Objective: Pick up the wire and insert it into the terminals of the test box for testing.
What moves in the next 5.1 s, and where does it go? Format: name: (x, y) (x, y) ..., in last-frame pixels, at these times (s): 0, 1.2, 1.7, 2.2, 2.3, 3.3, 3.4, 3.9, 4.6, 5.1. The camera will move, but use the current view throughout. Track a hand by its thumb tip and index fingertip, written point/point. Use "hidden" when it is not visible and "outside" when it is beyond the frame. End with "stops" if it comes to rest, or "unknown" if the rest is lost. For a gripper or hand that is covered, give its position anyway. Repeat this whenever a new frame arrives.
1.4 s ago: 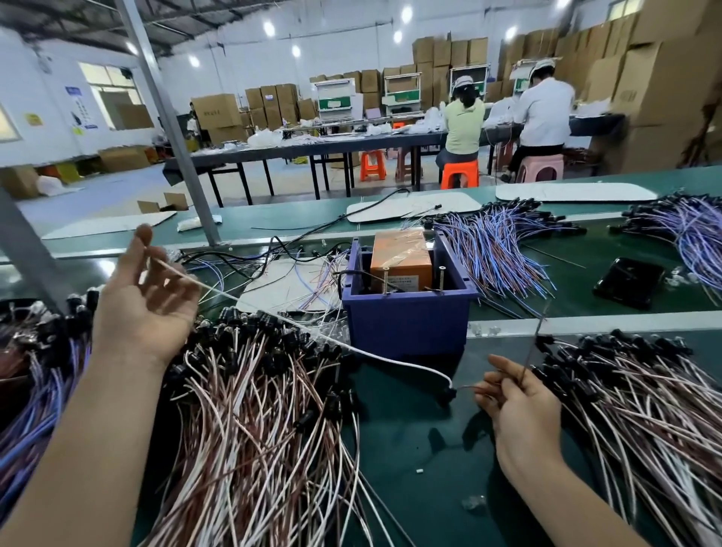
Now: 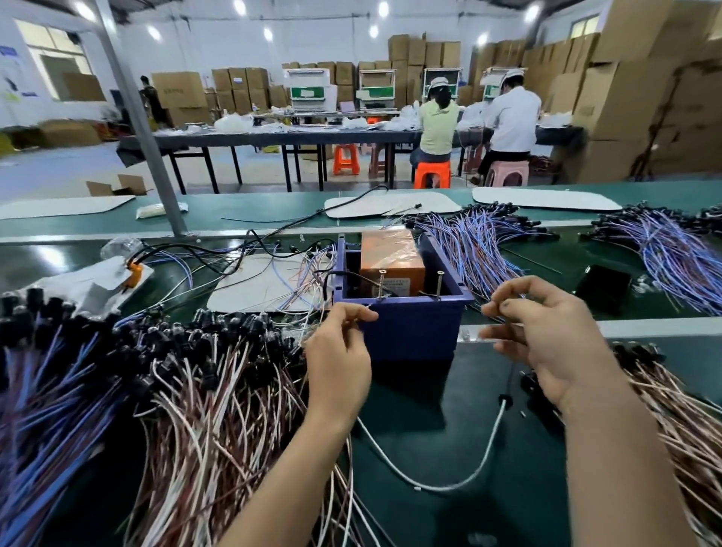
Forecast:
white and brown wire with black lamp socket: (434, 488) (455, 504) (459, 508) (459, 510) (454, 508) (451, 502) (451, 502) (452, 504) (446, 499) (443, 498)
left hand: (347, 328)/(374, 316) (370, 327)/(378, 301) (368, 330)/(378, 305) (370, 329)/(379, 310) (368, 327)/(377, 309) (366, 322)/(377, 303) (368, 323)/(377, 303) (367, 322)/(378, 303) (360, 314)/(371, 295) (361, 314)/(370, 295)
right hand: (498, 309)/(492, 297) (460, 326)/(442, 311) (460, 326)/(444, 311) (460, 325)/(443, 310) (459, 324)/(443, 310) (464, 325)/(444, 310) (463, 325)/(443, 311) (466, 324)/(447, 309) (466, 317)/(448, 305) (467, 318)/(447, 305)

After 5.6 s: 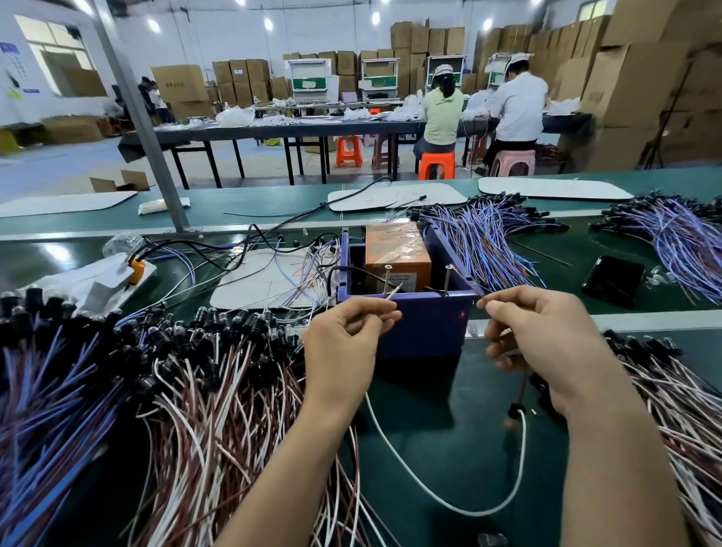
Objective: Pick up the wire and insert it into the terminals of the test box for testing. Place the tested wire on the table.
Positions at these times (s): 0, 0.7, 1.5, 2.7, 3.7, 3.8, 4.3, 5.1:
white and brown wire with black lamp socket: (457, 511) (425, 538) (616, 382) hidden hidden hidden hidden hidden
white and brown wire with black lamp socket: hidden hidden hidden hidden (455, 368) (453, 364) (462, 326) (442, 363)
left hand: (371, 316)/(396, 310) (428, 386)/(476, 383) (680, 426)/(682, 446) (373, 409)/(385, 387) (421, 370)/(445, 374) (418, 405)/(448, 381) (452, 378)/(460, 384) (321, 274)/(344, 265)
right hand: (487, 307)/(474, 311) (476, 420)/(499, 417) unknown

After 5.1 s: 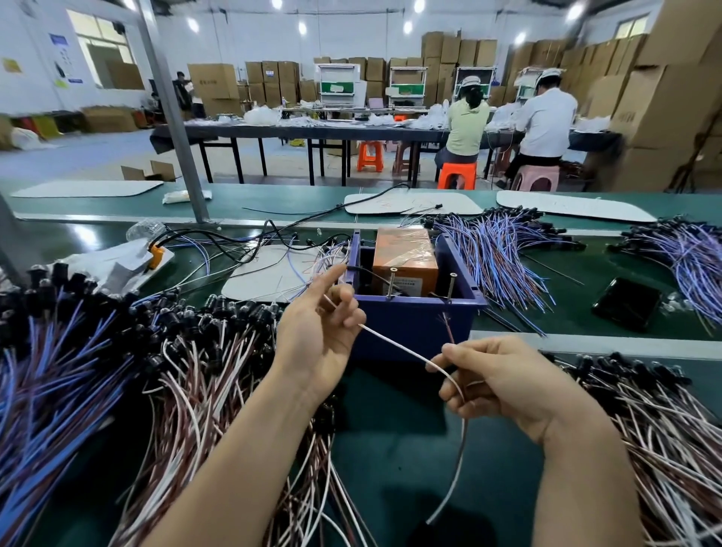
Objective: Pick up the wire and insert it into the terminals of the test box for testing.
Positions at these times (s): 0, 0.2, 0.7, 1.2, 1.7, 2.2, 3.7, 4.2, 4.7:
white and brown wire with black lamp socket: (438, 368) (446, 363) (459, 357) (461, 353) (461, 356) (457, 356) (447, 358) (449, 360) (466, 378)
left hand: (327, 271)/(350, 264) (295, 268)/(319, 255) (370, 304)/(368, 312) (359, 316)/(381, 309) (364, 317)/(385, 308) (363, 316)/(385, 308) (364, 314)/(386, 310) (379, 309)/(399, 303) (390, 306)/(419, 266)
right hand: (438, 346)/(426, 372) (454, 354)/(444, 379) (471, 323)/(459, 324) (480, 324)/(481, 314) (468, 325)/(460, 317) (465, 318)/(454, 312) (459, 320)/(450, 312) (462, 326)/(452, 326) (479, 334)/(473, 338)

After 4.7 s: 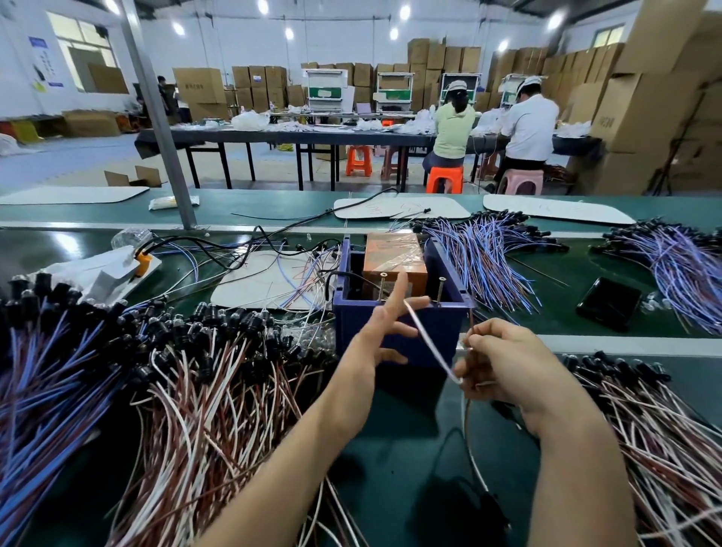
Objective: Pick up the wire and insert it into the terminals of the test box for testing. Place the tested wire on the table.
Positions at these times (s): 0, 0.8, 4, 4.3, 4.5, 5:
white and brown wire with black lamp socket: (457, 380) (514, 346) hidden hidden hidden hidden
left hand: (381, 311)/(409, 271) (461, 392)/(487, 401) unknown
right hand: (469, 337)/(462, 341) (609, 320)/(594, 312) unknown

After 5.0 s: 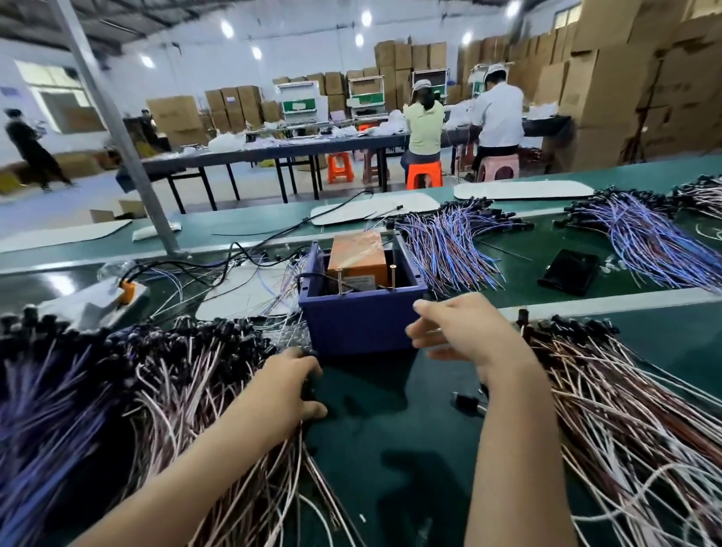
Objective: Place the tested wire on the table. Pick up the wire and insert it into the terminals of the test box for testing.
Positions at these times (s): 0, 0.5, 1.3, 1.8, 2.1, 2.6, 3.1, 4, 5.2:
white and brown wire with black lamp socket: hidden hidden (312, 436) (321, 463) (320, 442) (359, 323) (354, 405) (383, 441) (515, 411)
left hand: (327, 404)/(323, 370) (319, 389)/(319, 380) (327, 356)/(337, 324) (334, 342)/(338, 329) (328, 354)/(339, 348) (303, 260)/(326, 250) (308, 278)/(328, 287) (333, 300)/(346, 318) (506, 434)/(516, 444)
right hand: (413, 304)/(410, 334) (376, 339)/(375, 366) (351, 415)/(300, 392) (328, 433)/(328, 441) (338, 413)/(342, 421) (381, 355)/(382, 370) (393, 302)/(391, 295) (412, 292)/(411, 303) (509, 293)/(502, 305)

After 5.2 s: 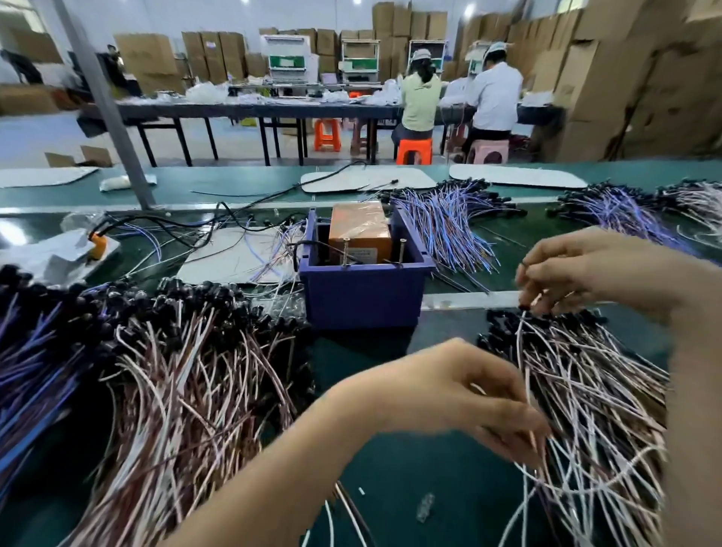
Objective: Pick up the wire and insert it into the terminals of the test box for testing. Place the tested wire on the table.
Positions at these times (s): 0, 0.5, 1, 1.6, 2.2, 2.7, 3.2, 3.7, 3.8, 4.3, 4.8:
white and brown wire with black lamp socket: hidden hidden (293, 435) (297, 406) (336, 349) (436, 272) (451, 214) (376, 245) (358, 289) (379, 310) (402, 280)
left hand: (523, 417)/(529, 427) (328, 392)/(316, 374) (330, 382)/(328, 372) (343, 295)/(352, 301) (334, 219)/(345, 218) (291, 248)/(303, 250) (418, 321)/(442, 280) (382, 248)/(380, 200) (368, 248)/(385, 224) (256, 193)/(281, 187) (333, 279)/(340, 285)
right hand: (525, 276)/(518, 288) (517, 329)/(514, 338) (324, 333)/(323, 339) (345, 334)/(311, 290) (359, 321)/(338, 316) (447, 265)/(415, 275) (412, 243)/(400, 253) (364, 298)/(361, 316) (352, 315)/(352, 333) (386, 314)/(385, 332) (414, 282)/(408, 296)

